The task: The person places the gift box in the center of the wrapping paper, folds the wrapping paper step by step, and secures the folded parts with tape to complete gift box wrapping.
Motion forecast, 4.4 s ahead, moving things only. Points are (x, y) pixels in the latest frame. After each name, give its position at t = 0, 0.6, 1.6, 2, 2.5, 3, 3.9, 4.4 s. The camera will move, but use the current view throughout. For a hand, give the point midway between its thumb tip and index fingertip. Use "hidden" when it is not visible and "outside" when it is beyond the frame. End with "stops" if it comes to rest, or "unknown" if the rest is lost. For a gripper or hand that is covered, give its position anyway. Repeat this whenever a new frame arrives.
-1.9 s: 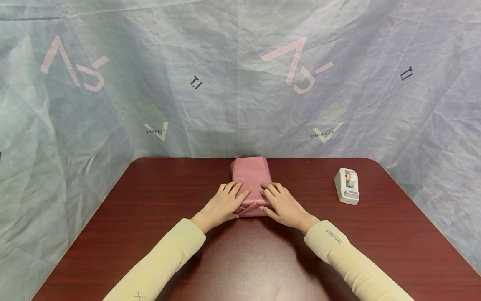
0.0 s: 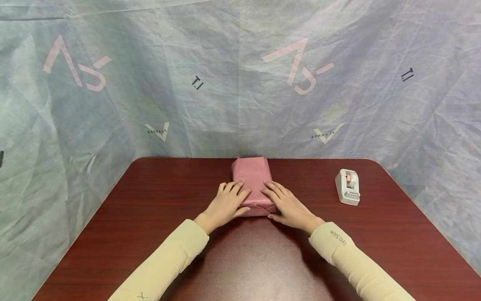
right hand: (265, 204) (267, 202) (263, 199) (264, 200) (285, 189) (339, 181) (355, 194) (354, 194)

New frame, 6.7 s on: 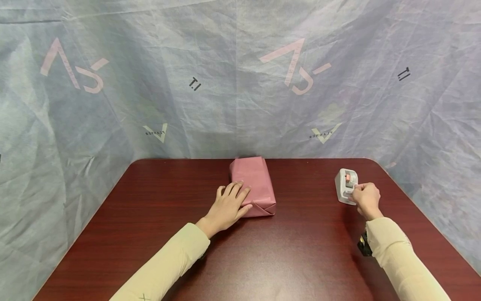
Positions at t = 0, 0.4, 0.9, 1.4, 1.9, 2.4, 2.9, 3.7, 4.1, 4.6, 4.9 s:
piece of clear tape: hidden hidden hidden hidden hidden (350, 197) (350, 203) (320, 185) (294, 188) (269, 197) (259, 201)
right hand: (358, 190) (358, 191) (358, 196) (357, 200) (355, 202) (355, 203) (355, 208) (323, 184) (298, 189) (271, 197) (263, 202)

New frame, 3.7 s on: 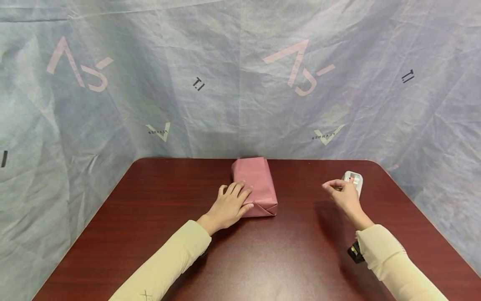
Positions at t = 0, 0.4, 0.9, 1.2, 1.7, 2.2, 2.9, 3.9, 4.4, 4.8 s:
piece of clear tape: (322, 186) (296, 189) (271, 197) (261, 201) (258, 202) stops
right hand: (326, 185) (300, 190) (273, 198) (265, 202) (260, 204) (259, 203) (258, 202) (257, 204) (258, 203) (258, 196)

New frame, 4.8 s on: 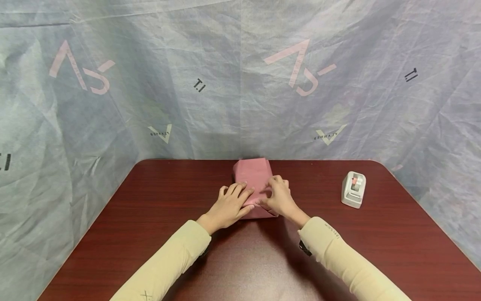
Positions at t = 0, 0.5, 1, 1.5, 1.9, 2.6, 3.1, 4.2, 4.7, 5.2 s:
left hand: (254, 198) (254, 198) (254, 198) (253, 196) (251, 195) (240, 183) (241, 184) (243, 187) (246, 186) (247, 184)
right hand: (260, 197) (267, 190) (266, 189) (268, 188) (269, 187) (272, 186) (269, 186) (276, 190) (273, 191) (272, 187)

